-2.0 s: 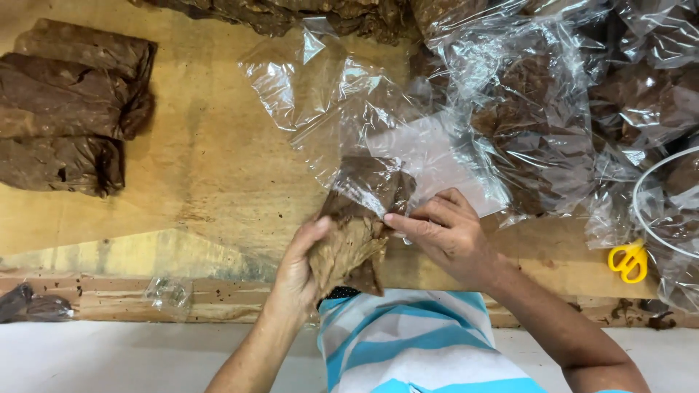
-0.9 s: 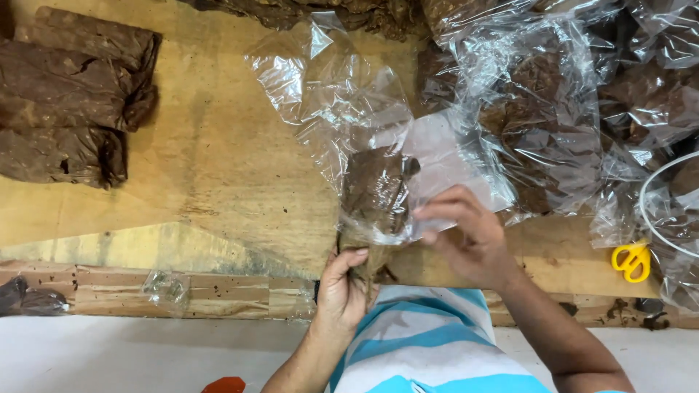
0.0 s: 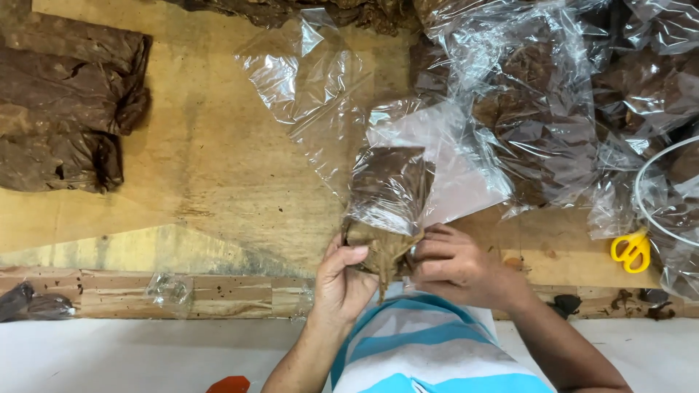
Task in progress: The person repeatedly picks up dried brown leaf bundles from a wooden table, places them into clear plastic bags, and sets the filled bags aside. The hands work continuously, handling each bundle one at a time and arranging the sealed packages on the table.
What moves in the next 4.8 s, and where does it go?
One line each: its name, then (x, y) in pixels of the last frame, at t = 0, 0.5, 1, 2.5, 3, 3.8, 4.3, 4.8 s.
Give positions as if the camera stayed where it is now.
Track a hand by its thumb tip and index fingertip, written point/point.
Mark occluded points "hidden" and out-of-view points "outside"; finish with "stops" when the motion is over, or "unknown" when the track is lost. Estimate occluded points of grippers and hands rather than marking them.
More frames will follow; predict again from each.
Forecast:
brown leaf bundle with tan end: (387, 210) (395, 207) (397, 198) (367, 214) (599, 66) (598, 74) stops
clear plastic bag: (391, 175) (403, 171) (407, 170) (355, 230) (598, 69) (598, 75) stops
clear plastic bag: (306, 96) (306, 96) (306, 96) (306, 96) (306, 96) (313, 102) (316, 134) (316, 131)
left hand: (368, 248)/(363, 222) (385, 259)/(382, 225) (389, 254)/(379, 221) (306, 299)/(299, 270) (318, 252)/(323, 238) (364, 196)/(357, 200) (350, 224)/(347, 223) (366, 215)/(356, 213)
right hand: (412, 281)/(413, 283) (397, 232)/(392, 222) (391, 222)/(388, 221) (418, 200)/(395, 183) (642, 8)/outside (388, 212)/(384, 184) (381, 196)/(376, 193) (374, 206)/(379, 198)

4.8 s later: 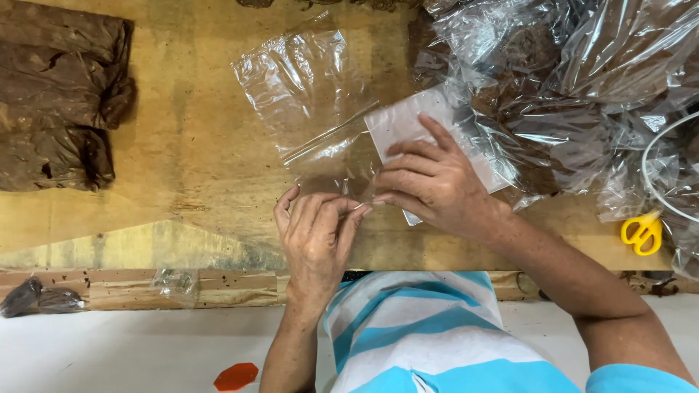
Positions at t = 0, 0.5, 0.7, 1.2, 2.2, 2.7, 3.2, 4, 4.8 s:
clear plastic bag: (311, 118) (319, 120) (327, 122) (334, 134) (360, 175) (392, 161) (450, 54) (436, 85) (428, 79)
dark brown leaf bundle: (57, 87) (57, 87) (57, 87) (57, 87) (57, 87) (57, 87) (38, 77) (239, 157) (268, 230)
left hand: (366, 207)/(356, 205) (394, 214)/(379, 219) (400, 225)/(385, 219) (357, 206)/(352, 208) (359, 197)/(371, 202) (343, 198)/(344, 180) (86, 134)/(69, 70) (273, 172)/(250, 136) (280, 267)/(279, 206)
right hand: (374, 197)/(379, 189) (387, 223)/(389, 205) (393, 215)/(397, 213) (418, 198)/(416, 192) (406, 234)/(419, 203) (471, 140)/(474, 149) (481, 103)/(513, 102) (412, 169)/(400, 132) (387, 114)/(388, 117)

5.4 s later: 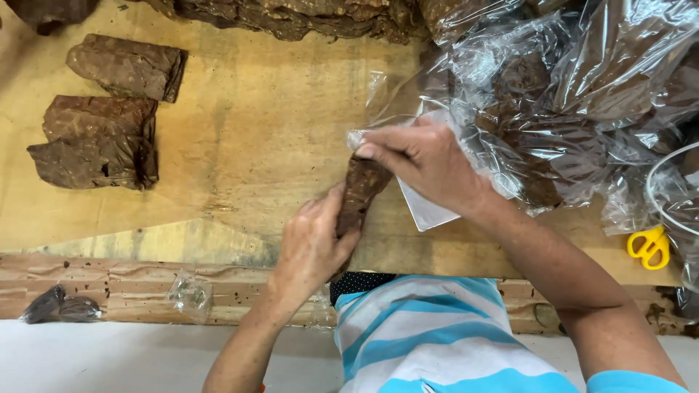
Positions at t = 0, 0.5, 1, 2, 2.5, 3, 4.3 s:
clear plastic bag: (410, 98) (405, 115) (355, 115) (349, 141) (363, 149) (357, 153) (391, 143)
dark brown leaf bundle: (352, 207) (345, 221) (318, 216) (357, 225) (377, 221) (366, 210) (392, 188)
left hand: (354, 226)/(348, 184) (352, 226)/(351, 187) (322, 221)/(309, 204) (372, 224)/(359, 197) (390, 230)/(383, 213) (366, 219)/(356, 206) (393, 212)/(378, 200)
right hand: (366, 145)/(360, 142) (367, 198)/(358, 181) (372, 207)/(377, 200) (374, 194)/(370, 179) (359, 240)/(360, 219) (398, 220)/(396, 194) (415, 247)/(421, 240)

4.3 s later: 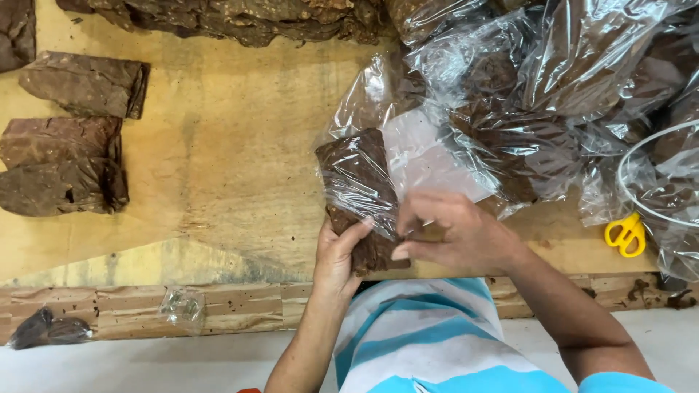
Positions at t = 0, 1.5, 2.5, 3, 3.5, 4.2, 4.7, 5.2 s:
clear plastic bag: (360, 153) (345, 201) (343, 134) hidden hidden hidden hidden hidden
dark brown leaf bundle: (363, 200) (346, 169) (383, 133) hidden hidden hidden hidden hidden
stack of flat plastic bags: (431, 164) (431, 164) (431, 164) (431, 164) (431, 164) (419, 163) (399, 165) (352, 190)
left hand: (371, 219)/(355, 207) (355, 184)/(315, 163) (239, 284)/(225, 230) (284, 267)/(279, 229) (350, 239)/(349, 208) (408, 197)/(405, 197) (388, 202)/(382, 187) (400, 234)/(385, 197)
right hand: (391, 257)/(397, 250) (353, 335)/(365, 314) (406, 157)/(415, 141) unknown

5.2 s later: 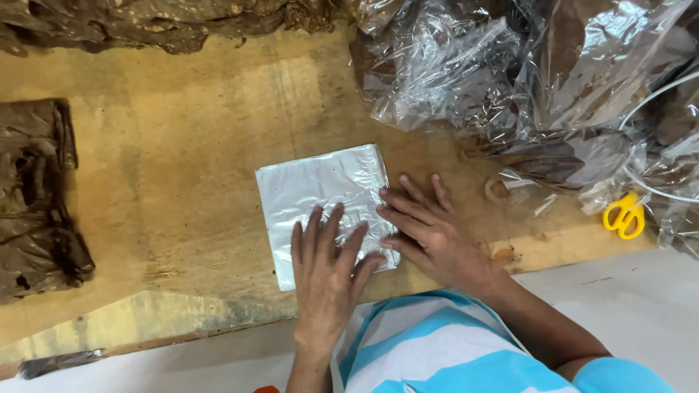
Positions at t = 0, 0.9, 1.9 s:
clear plastic bag: hidden (217, 234) (176, 242)
left hand: (385, 258)/(363, 222) (199, 281)/(195, 276) (128, 308)/(133, 307)
right hand: (386, 243)/(379, 209) (376, 243)/(369, 223) (281, 306)/(264, 260)

